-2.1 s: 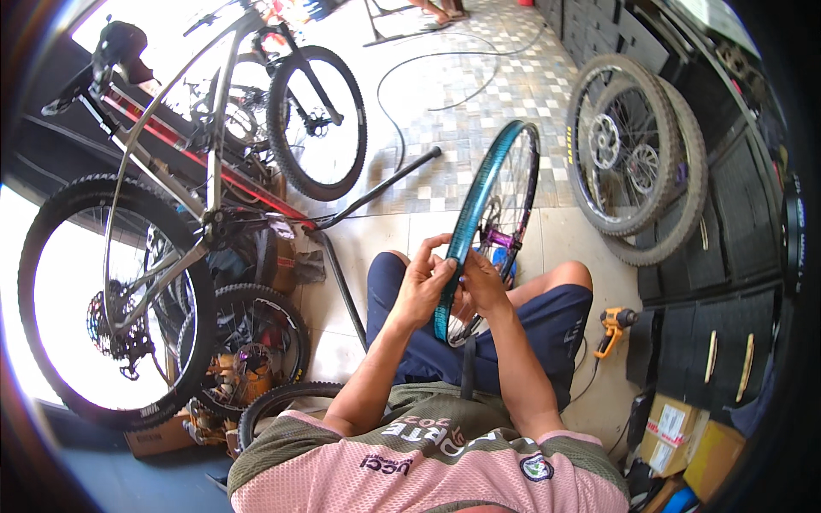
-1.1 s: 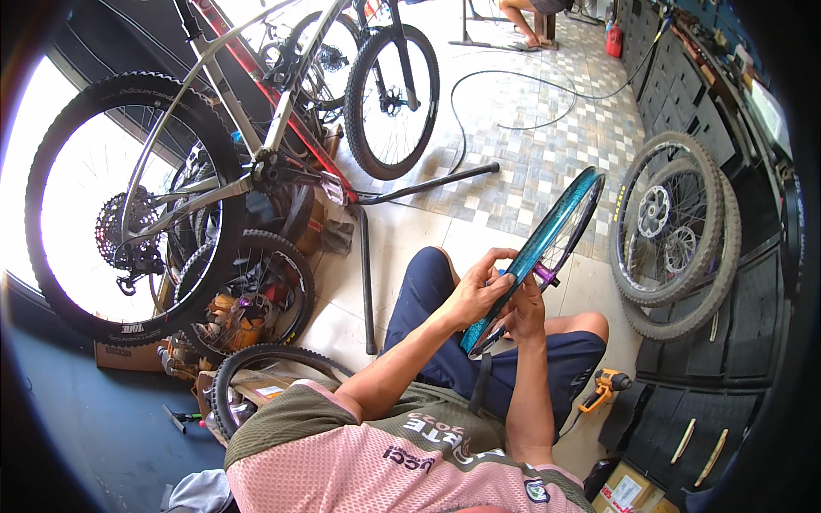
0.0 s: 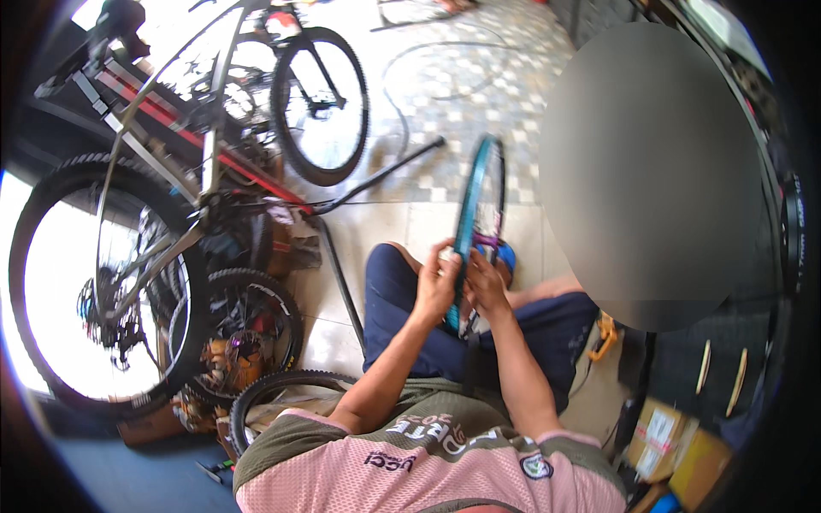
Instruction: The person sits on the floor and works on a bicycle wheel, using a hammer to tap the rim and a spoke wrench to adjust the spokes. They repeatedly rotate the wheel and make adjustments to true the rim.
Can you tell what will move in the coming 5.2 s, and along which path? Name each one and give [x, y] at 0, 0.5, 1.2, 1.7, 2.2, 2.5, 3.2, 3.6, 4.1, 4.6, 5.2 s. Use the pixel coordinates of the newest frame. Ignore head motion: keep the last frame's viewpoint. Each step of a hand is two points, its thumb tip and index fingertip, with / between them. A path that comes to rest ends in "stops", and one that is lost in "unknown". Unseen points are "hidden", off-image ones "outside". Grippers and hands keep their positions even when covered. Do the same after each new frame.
bicycle wheel with teal rim tape and purple hub: [478, 236] [466, 233] [465, 230] [464, 231] [466, 228] [464, 227] [465, 225] [484, 225] [481, 226] stops
left hand: [456, 257]/[452, 242] [434, 258]/[433, 246] [428, 258]/[423, 269] [425, 260]/[421, 272] [425, 260]/[424, 270] [420, 261]/[417, 273] [424, 256]/[421, 269] [456, 267]/[449, 277] [477, 283]/[462, 254] [468, 290]/[462, 267] [473, 292]/[468, 279]
right hand: [464, 260]/[456, 251] [444, 258]/[438, 252] [437, 262]/[427, 256] [433, 258]/[424, 262] [438, 257]/[429, 257] [431, 263]/[423, 258] [431, 256]/[424, 254] [511, 237]/[510, 233] [507, 244]/[507, 242] [502, 243]/[502, 246] [502, 237]/[502, 258]

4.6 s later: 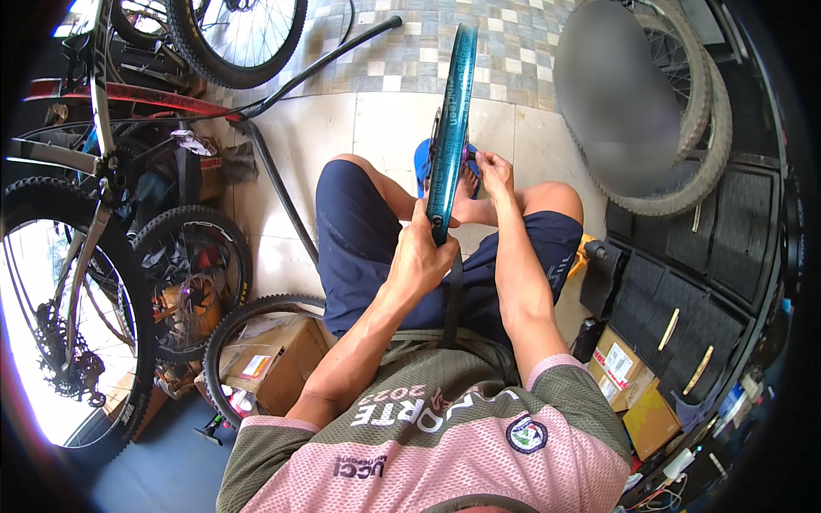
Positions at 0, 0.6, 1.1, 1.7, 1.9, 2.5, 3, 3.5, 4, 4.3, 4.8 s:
bicycle wheel with teal rim tape and purple hub: [452, 139] [453, 140] [453, 139] [455, 136] [463, 134] [475, 158] [478, 167] [487, 177] [480, 166] [468, 161] [460, 164]
left hand: [448, 236]/[439, 203] [454, 238]/[447, 219] [454, 238]/[447, 220] [454, 233]/[440, 189] [455, 222]/[443, 166] [462, 185]/[460, 158] [472, 162]/[468, 154] [483, 169]/[469, 152] [455, 167]/[445, 161] [434, 170]/[423, 143] [452, 138]/[448, 122]
right hand: [477, 151]/[475, 154] [477, 145]/[475, 167] [474, 148]/[471, 154] [474, 155]/[478, 152] [522, 150]/[527, 142] [559, 257]/[543, 263] [552, 269]/[559, 268] [561, 263]/[570, 260] unknown

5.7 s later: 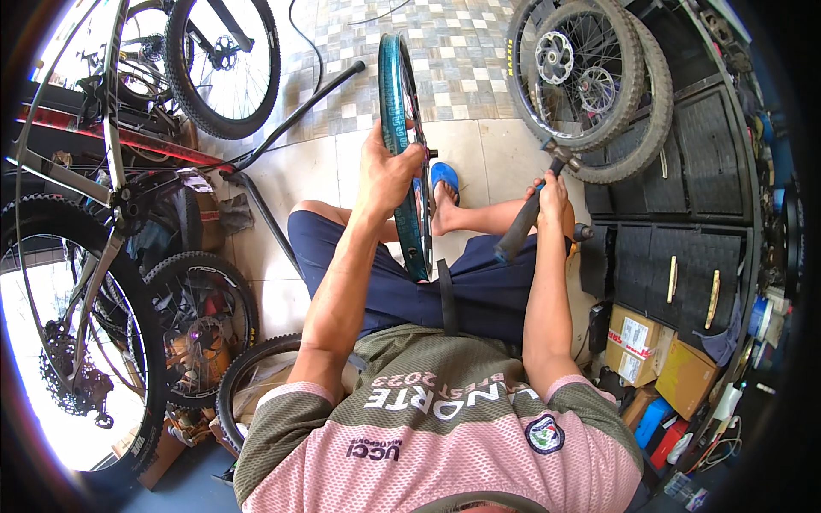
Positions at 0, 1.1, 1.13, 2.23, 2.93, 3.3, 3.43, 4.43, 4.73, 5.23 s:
bicycle wheel with teal rim tape and purple hub: [407, 154] [444, 110] [441, 109] [492, 144] [456, 155] [461, 160] [461, 160] [421, 163] [397, 161] [403, 167]
hammer with dark handle: [534, 205] [492, 208] [487, 196] hidden hidden hidden hidden hidden hidden hidden
left hand: [422, 146]/[416, 126] [450, 134]/[440, 100] [451, 136]/[441, 102] [472, 185]/[470, 157] [454, 259]/[454, 224] [459, 270]/[457, 235] [461, 270]/[459, 235] [385, 163]/[383, 135] [384, 132]/[378, 112] [420, 131]/[410, 117]
right hand: [546, 172]/[543, 174] [515, 161]/[513, 164] [501, 161]/[499, 163] [768, 172]/[772, 167] [484, 172]/[491, 153] [488, 167]/[489, 169] [490, 158]/[486, 181] [475, 167]/[494, 131] [542, 234]/[552, 243] [488, 217]/[491, 189]

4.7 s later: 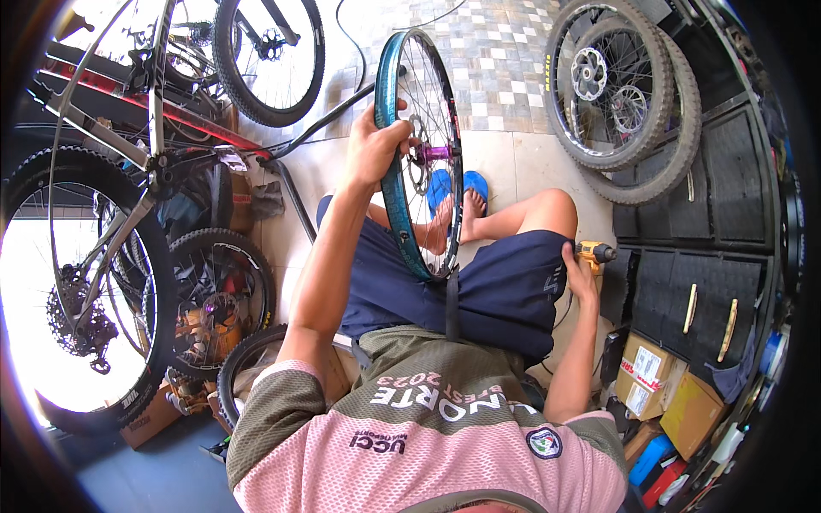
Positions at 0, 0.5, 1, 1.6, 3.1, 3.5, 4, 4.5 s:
bicycle wheel with teal rim tape and purple hub: [421, 154] [428, 164] [439, 170] [424, 172] [439, 153] stops
left hand: [409, 125]/[406, 107] [446, 129]/[438, 116] [463, 125]/[458, 115] [457, 129]/[438, 110] [418, 202]/[413, 218] [413, 205]/[404, 221] [414, 197]/[405, 215] [424, 197]/[416, 211]
right hand: [562, 246]/[572, 257] [507, 220]/[512, 192] [449, 205]/[442, 202] [434, 210]/[426, 199] [422, 204]/[414, 201] [415, 204]/[408, 207] [418, 197]/[412, 199] [495, 237]/[504, 234]

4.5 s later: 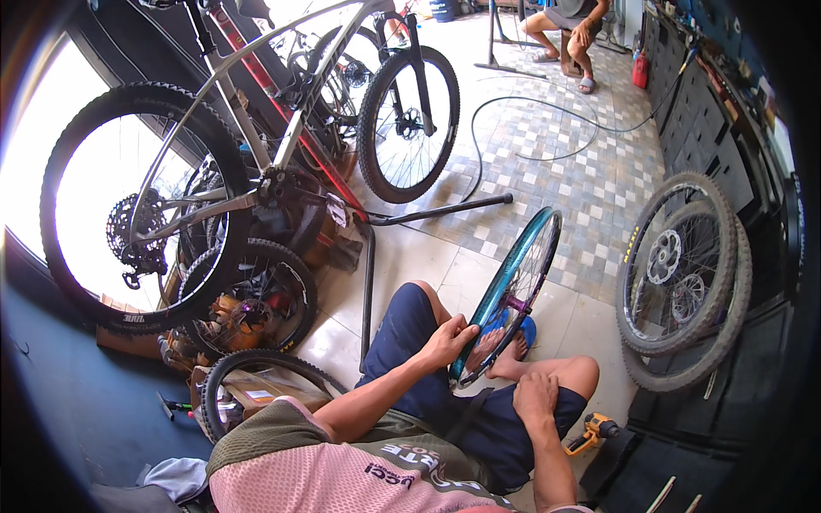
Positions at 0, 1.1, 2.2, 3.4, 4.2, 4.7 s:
right hand: [518, 383]/[526, 383] [495, 335]/[491, 329] [465, 323]/[454, 320] [491, 327]/[487, 317] [479, 331]/[473, 327] [480, 327]/[473, 323]

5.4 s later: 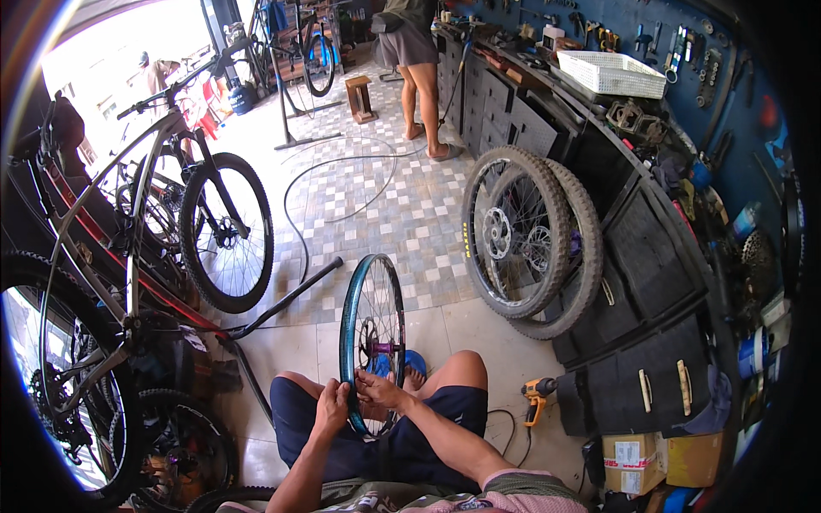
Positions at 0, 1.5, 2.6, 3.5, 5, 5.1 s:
left hand: [345, 384]/[341, 393] [375, 381]/[362, 376] [380, 392]/[363, 379] [371, 384]/[360, 374] [371, 377]/[357, 372] [371, 377]/[357, 372]
right hand: [352, 381]/[345, 383] [398, 344]/[398, 326] [477, 190]/[502, 166] [369, 376]/[372, 369] [368, 367]/[371, 359] [367, 365]/[371, 356]

